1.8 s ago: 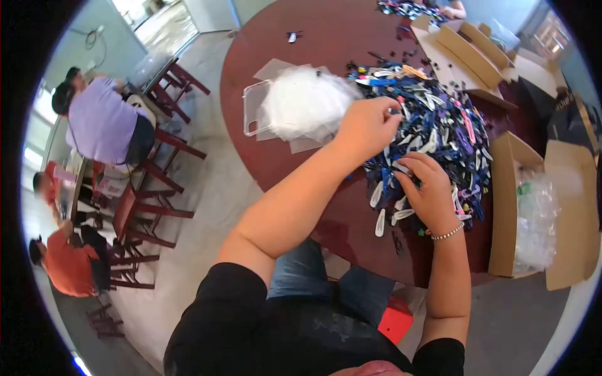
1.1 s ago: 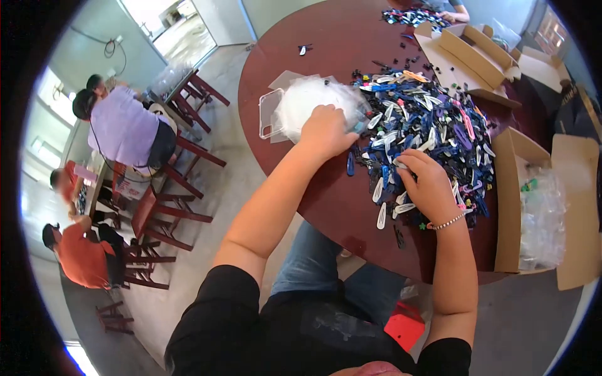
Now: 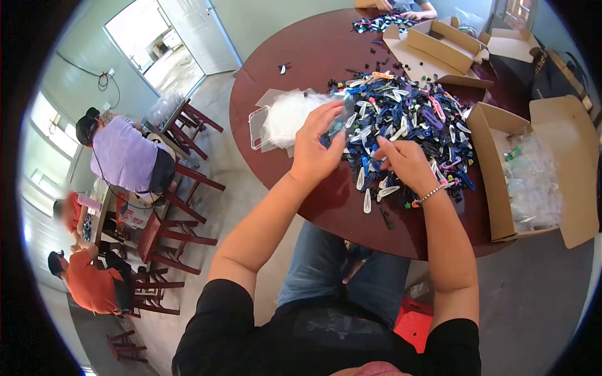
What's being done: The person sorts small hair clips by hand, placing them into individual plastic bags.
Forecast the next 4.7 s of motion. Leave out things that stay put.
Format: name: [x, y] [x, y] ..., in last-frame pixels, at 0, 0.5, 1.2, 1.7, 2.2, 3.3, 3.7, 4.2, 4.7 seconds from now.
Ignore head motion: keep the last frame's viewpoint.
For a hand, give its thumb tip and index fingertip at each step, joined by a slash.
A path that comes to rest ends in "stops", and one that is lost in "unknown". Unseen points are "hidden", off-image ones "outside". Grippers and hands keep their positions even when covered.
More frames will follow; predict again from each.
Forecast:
clear plastic bag: [337, 118] [374, 121] [388, 139] [385, 128] [375, 132] [388, 127] [375, 125] [383, 137] [383, 132]
left hand: [342, 135]/[340, 109] [363, 143]/[364, 115] [377, 142]/[372, 143] [377, 138]/[368, 137] [367, 137]/[359, 141] [381, 144]/[373, 143] [362, 152]/[373, 109] [377, 142]/[392, 122] [369, 138]/[381, 118]
right hand: [378, 145]/[378, 153] [393, 135]/[385, 133] [391, 145]/[395, 147] [394, 149]/[384, 140] [385, 159]/[376, 143] [388, 152]/[383, 139] [393, 150]/[374, 140] [392, 159]/[375, 139] [386, 160]/[377, 137]

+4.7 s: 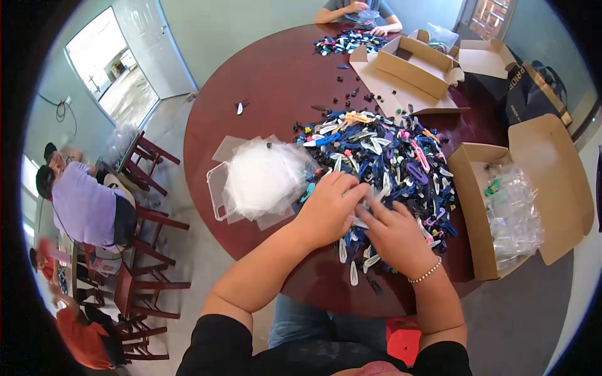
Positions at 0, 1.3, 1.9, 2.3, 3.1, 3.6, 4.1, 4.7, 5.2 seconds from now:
clear plastic bag: [367, 202] [354, 204] [351, 167] [353, 172] [356, 178] [339, 153] [335, 143] [336, 150] [337, 148]
black hair clip: hidden hidden [315, 107] [315, 107] [311, 104] [312, 94] [331, 113] [323, 134] [319, 141]
left hand: [352, 209]/[366, 189] [352, 209]/[357, 194] [343, 172]/[342, 155] [345, 176]/[345, 159] [348, 181]/[348, 167] [333, 162]/[330, 148] [328, 161]/[318, 135] [336, 168]/[326, 140] [334, 163]/[322, 137]
right hand: [371, 231]/[361, 209] [365, 227]/[361, 211] [395, 110]/[396, 94] [398, 94]/[399, 89] [320, 110]/[324, 99] [328, 100]/[328, 97] [354, 122]/[354, 116] [344, 139]/[343, 131] [349, 141]/[347, 133]

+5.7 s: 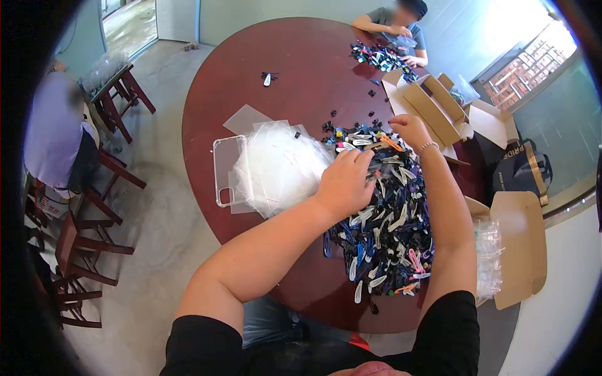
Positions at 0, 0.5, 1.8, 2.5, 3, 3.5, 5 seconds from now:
clear plastic bag: [378, 169] [375, 170] [381, 162] [388, 193] [483, 217] [472, 228] [479, 227]
black hair clip: hidden hidden hidden [389, 205] [483, 221] [468, 229] hidden
small black claw clip: hidden [388, 124] [404, 148] [391, 199] [483, 222] [465, 230] hidden
left hand: [371, 181]/[371, 154] [368, 177]/[368, 151] [369, 176]/[368, 148] [388, 207]/[393, 166] [385, 199]/[392, 166] [380, 201]/[392, 170] [377, 163]/[378, 149]
right hand: [391, 126]/[389, 122] [388, 125]/[386, 122] [405, 156]/[408, 147] [401, 190]/[397, 185] [501, 208]/[499, 208] [488, 219]/[487, 222] [317, 192]/[317, 171]

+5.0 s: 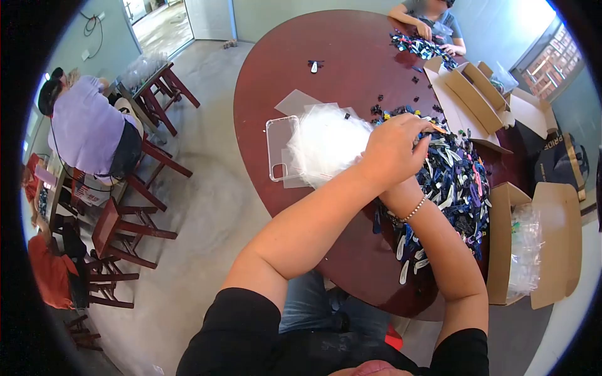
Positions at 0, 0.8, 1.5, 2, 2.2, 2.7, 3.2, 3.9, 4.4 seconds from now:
clear plastic bag: hidden [451, 175] [447, 197] [450, 196] [449, 197] [443, 206] [452, 197] [457, 213] [445, 222]
left hand: [425, 138]/[426, 124] [441, 154]/[441, 167] [429, 201]/[467, 176] [432, 198]/[434, 197] [431, 198]/[430, 194] [443, 228]/[453, 214] [437, 218]/[442, 215] [429, 227]/[453, 208] [427, 245]/[448, 224]
right hand: [368, 169]/[367, 149] [445, 193]/[447, 196] [457, 197]/[451, 210] [465, 194]/[463, 215] [466, 194]/[465, 217] [457, 197]/[453, 225] [447, 213]/[456, 198] [443, 229]/[447, 214] [428, 239]/[428, 230]

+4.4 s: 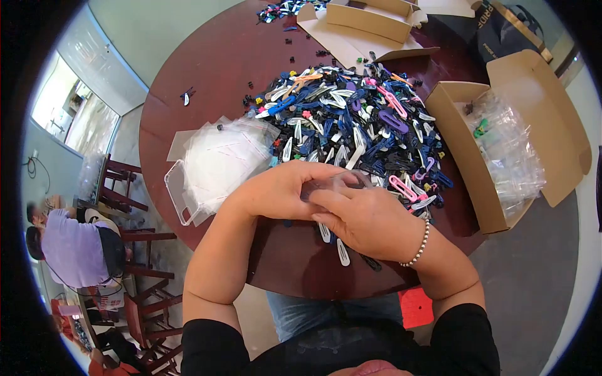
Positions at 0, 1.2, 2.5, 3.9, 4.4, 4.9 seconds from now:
clear plastic bag: [340, 184] [340, 148] [303, 130] hidden [331, 138] [334, 142]
left hand: [330, 222]/[354, 181] [333, 188]/[339, 164] [311, 132]/[330, 142] unknown
right hand: [321, 218]/[318, 207] [367, 146]/[360, 129] [394, 137]/[392, 127] [393, 142]/[391, 137] [378, 135]/[379, 126] [373, 135]/[377, 126]

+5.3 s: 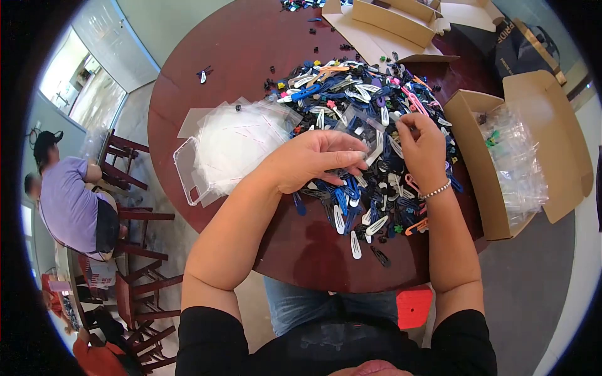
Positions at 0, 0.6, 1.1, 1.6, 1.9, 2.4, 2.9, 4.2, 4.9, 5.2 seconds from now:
clear plastic bag: [357, 132] [359, 132] [361, 139] [363, 152] [401, 142] [496, 115] [500, 132] stops
clear plastic bag: hidden hidden hidden hidden hidden hidden hidden [274, 153] [355, 120] [355, 127]
white snap hair clip: [385, 116] [388, 111] [372, 145] [358, 176] [399, 158] [492, 116] hidden hidden hidden hidden
left hand: [360, 154]/[365, 150] [357, 153]/[364, 149] [364, 168]/[370, 158] [359, 157]/[375, 161] [360, 158]/[366, 150] [360, 161]/[365, 153] [358, 164]/[366, 155] [251, 71]/[262, 78] [346, 148]/[350, 151] [343, 147]/[347, 150]
right hand: [398, 126]/[400, 123] [392, 116]/[397, 114] [381, 148]/[378, 133] [377, 160]/[375, 136] [417, 132]/[416, 132] [518, 107]/[515, 106] [505, 146]/[504, 150] [300, 160]/[274, 145] [365, 121]/[365, 129] [361, 122]/[368, 112]

